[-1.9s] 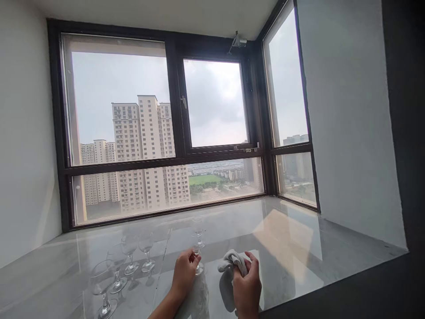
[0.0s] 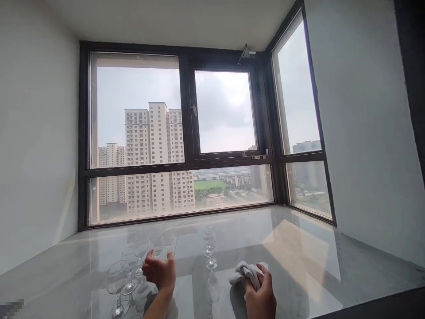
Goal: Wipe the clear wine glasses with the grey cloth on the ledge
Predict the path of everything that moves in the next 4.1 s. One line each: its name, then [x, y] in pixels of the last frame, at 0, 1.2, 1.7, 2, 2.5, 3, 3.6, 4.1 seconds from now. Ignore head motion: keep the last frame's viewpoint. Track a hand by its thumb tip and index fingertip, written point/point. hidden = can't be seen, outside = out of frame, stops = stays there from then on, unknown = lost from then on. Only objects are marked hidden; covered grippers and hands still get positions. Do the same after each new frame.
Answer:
grey cloth: [246, 274] [239, 274] [228, 271] [228, 270] [243, 270] [240, 275] stops
clear wine glass: [158, 252] [215, 260] [218, 261] [221, 274] [221, 270] [217, 262] stops
left hand: [167, 252]/[151, 251] [211, 265]/[211, 252] [210, 272]/[216, 262] [210, 276]/[218, 275] [216, 277]/[216, 282] [217, 267]/[210, 279] [215, 269]/[214, 273] [213, 270]/[214, 269]
right hand: [250, 274]/[256, 265] [243, 274]/[248, 264] [232, 272]/[238, 259] [234, 270]/[240, 257] [246, 271]/[253, 263] [246, 275]/[252, 266] stops

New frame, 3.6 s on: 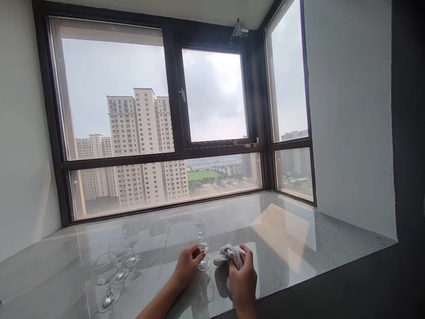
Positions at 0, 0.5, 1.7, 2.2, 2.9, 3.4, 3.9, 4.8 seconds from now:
grey cloth: [229, 257] [229, 256] [228, 256] [231, 254] [235, 250] [241, 255] stops
clear wine glass: [106, 276] [106, 276] hidden hidden [162, 261] [179, 235] [181, 231] [181, 229]

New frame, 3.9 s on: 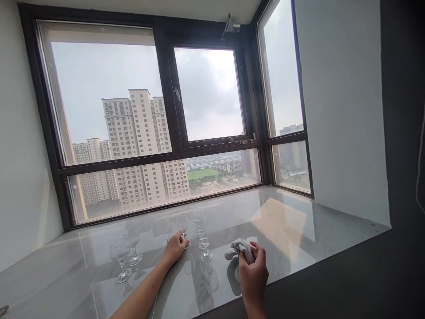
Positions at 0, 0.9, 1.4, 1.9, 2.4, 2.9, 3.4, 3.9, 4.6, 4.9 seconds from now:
grey cloth: [240, 250] [241, 251] [239, 252] [240, 251] [238, 252] [219, 253] [217, 251] [216, 257] [228, 257] [229, 258]
clear wine glass: [121, 259] [121, 259] [121, 259] [128, 257] [200, 254] [202, 249] [208, 257] [201, 251] [184, 237] [184, 235]
left hand: [187, 241]/[186, 237] [179, 235]/[179, 234] [130, 255]/[103, 255] [136, 260]/[131, 255] [198, 258]/[200, 245] [197, 257]/[201, 247] [202, 265]/[207, 258] [200, 258]/[199, 261] [185, 247]/[187, 248] [186, 246]/[185, 241]
right hand: [243, 249]/[250, 243] [244, 250]/[250, 244] [242, 250]/[250, 244] [242, 250]/[250, 244] [242, 249]/[249, 243] [220, 251]/[231, 241] [219, 247]/[230, 235] [220, 247]/[227, 238] [232, 249]/[239, 243] [233, 249]/[240, 243]

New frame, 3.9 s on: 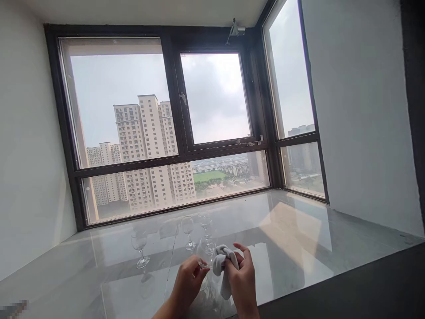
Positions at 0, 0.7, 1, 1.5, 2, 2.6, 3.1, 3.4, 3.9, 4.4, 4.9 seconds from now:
grey cloth: [223, 264] [236, 264] [237, 265] [236, 265] [237, 265] [223, 268] [188, 288] [200, 280] [215, 268] [206, 275] [227, 271]
clear wine glass: [207, 256] [190, 241] stops
clear wine glass: [139, 246] [139, 246] [139, 246] [139, 246] [158, 253] [184, 261] [193, 269] [196, 278] [197, 268] [179, 272] [182, 267]
left hand: [207, 264]/[205, 267] [191, 251]/[193, 253] [192, 250]/[191, 245] [179, 251]/[183, 245] unknown
right hand: [227, 253]/[235, 244] [240, 256]/[248, 250] [241, 256]/[248, 249] [241, 256]/[249, 250] [240, 256]/[248, 250] [223, 269]/[229, 255] [194, 293]/[194, 272] [205, 282]/[206, 264] [215, 263]/[224, 250] [212, 265]/[221, 246] [233, 260]/[240, 248]

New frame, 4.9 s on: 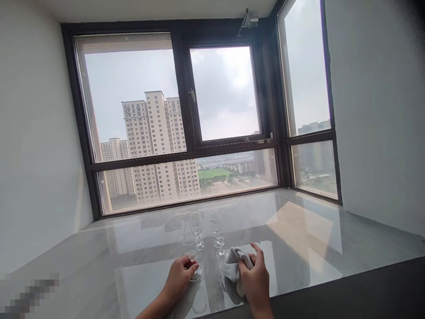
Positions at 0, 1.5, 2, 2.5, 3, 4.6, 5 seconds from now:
clear wine glass: [198, 232] [198, 235] [160, 246] [139, 245] stops
clear wine glass: [193, 258] [148, 233] stops
left hand: [199, 263]/[198, 268] [201, 260]/[202, 248] [169, 266]/[171, 260] [146, 266]/[149, 258] [185, 262]/[184, 258] [171, 299]/[177, 286] [226, 271]/[229, 257]

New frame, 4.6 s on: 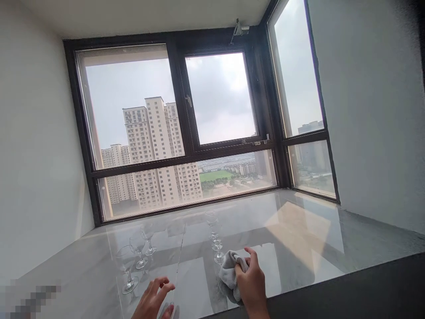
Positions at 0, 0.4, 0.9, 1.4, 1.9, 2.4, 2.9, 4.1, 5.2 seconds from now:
grey cloth: [232, 270] [232, 269] [233, 272] [230, 270] [232, 272] [232, 273] [232, 273] [234, 275] [190, 281]
clear wine glass: [215, 231] [215, 231] [215, 231] [215, 231] [213, 234] [164, 248] [150, 252] stops
clear wine glass: [218, 245] [218, 245] [176, 241] [163, 235] [161, 236] [161, 236] [161, 236] [161, 236] hidden
clear wine glass: [212, 222] [212, 222] [212, 222] [212, 222] [212, 222] [212, 222] [212, 222] [150, 267] [143, 269]
left hand: [169, 303]/[175, 290] [223, 274]/[227, 260] [182, 267]/[182, 258] [177, 255]/[174, 246] [224, 254]/[224, 244] [179, 265]/[180, 256] [165, 277]/[160, 260] [161, 289]/[168, 283] [159, 286]/[160, 283]
right hand: [240, 261]/[243, 250] [240, 261]/[244, 249] [241, 261]/[244, 250] [239, 261]/[243, 250] [240, 261]/[244, 250] [239, 262]/[244, 251] [241, 262]/[244, 251] [238, 264]/[245, 253] [196, 269]/[207, 258]

